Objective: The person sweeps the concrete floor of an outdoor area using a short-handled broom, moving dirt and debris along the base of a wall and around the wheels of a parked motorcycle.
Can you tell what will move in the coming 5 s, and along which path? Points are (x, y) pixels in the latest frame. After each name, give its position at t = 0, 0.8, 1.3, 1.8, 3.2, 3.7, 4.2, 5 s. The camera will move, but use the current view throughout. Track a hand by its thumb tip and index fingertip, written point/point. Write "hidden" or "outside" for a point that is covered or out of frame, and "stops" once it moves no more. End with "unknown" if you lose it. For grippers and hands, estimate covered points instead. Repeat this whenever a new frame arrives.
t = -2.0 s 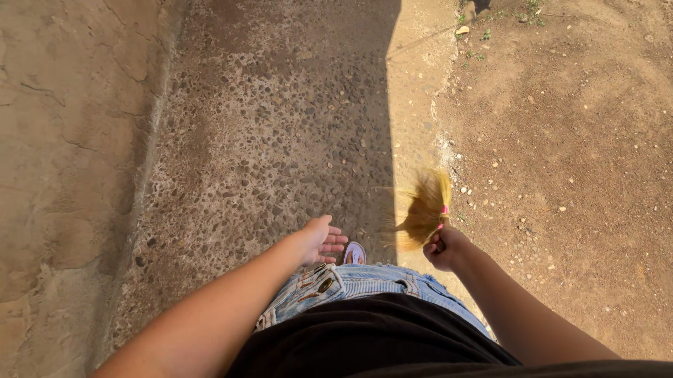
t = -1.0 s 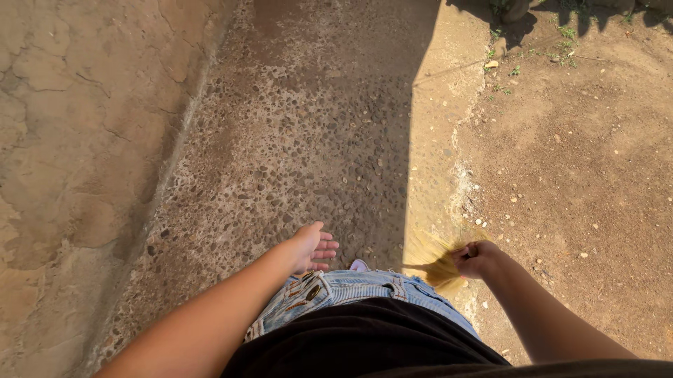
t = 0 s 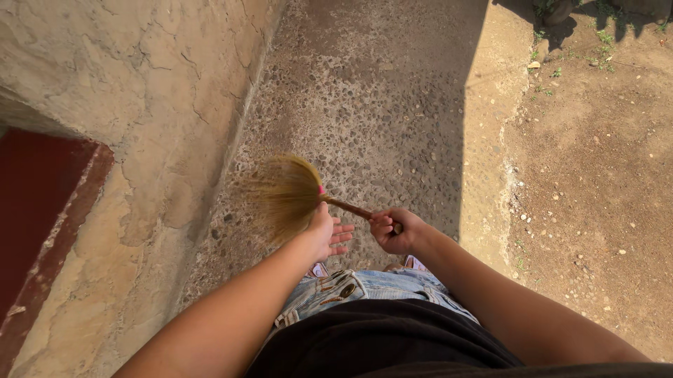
short-handled straw broom with pink binding: (320, 195) (241, 200) (300, 150) (242, 128) (344, 162) (405, 195) (303, 244) (386, 250)
left hand: (323, 203)/(340, 221) (291, 195)/(310, 209) (285, 203)/(294, 214) (271, 179)/(302, 192) (315, 190)/(326, 200) (319, 216)/(331, 226) (338, 256)/(342, 269) (382, 286)/(384, 301)
right hand: (375, 215)/(378, 218) (322, 199)/(333, 198) (324, 165)/(321, 161) (281, 148)/(288, 143) (409, 177)/(395, 180) (381, 209)/(387, 213) (379, 278)/(371, 281) (413, 319)/(425, 330)

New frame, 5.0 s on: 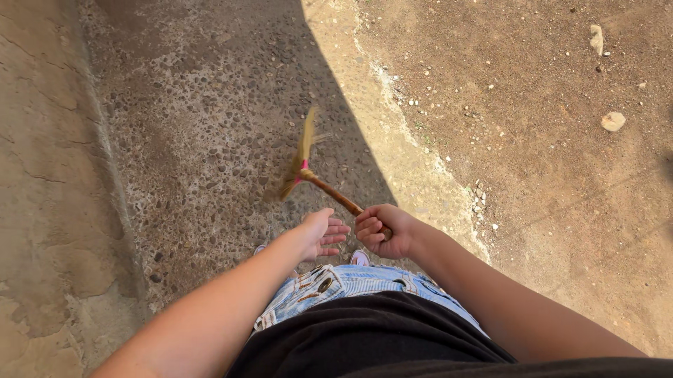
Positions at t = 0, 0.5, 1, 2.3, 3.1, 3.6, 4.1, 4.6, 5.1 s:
short-handled straw broom with pink binding: (304, 173) (424, 212) (355, 190) (271, 253) (516, 184) (369, 190) (443, 231) (388, 182) (440, 249)
left hand: (329, 211)/(341, 224) (336, 232)/(346, 240) (337, 240)/(348, 251) (353, 257)/(348, 272) (376, 240)/(377, 251) (388, 238)/(388, 247) (380, 255)/(382, 264) (382, 259)/(383, 269) (385, 263)/(386, 270)
right hand: (361, 217)/(374, 217) (435, 224)/(438, 223) (390, 241)/(402, 241) (369, 278)/(384, 281) (457, 220)/(460, 218) (419, 241)/(437, 240) (473, 237)/(485, 242) (423, 241)/(438, 243) (467, 255)/(453, 256)

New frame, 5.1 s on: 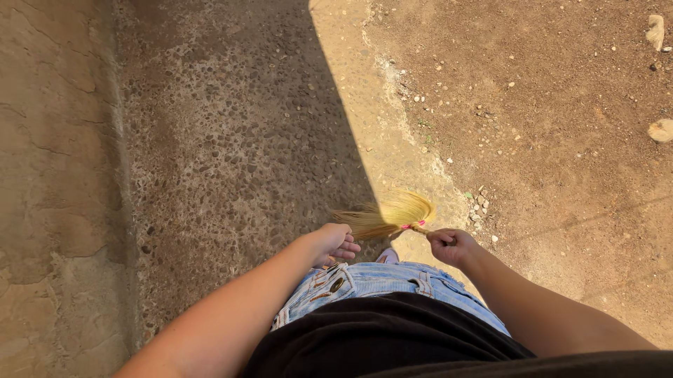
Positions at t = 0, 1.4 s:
short-handled straw broom with pink binding: (411, 225) (408, 121)
left hand: (349, 233)/(353, 242) (311, 179)/(315, 189)
right hand: (438, 232)/(424, 233) (370, 164)/(374, 164)

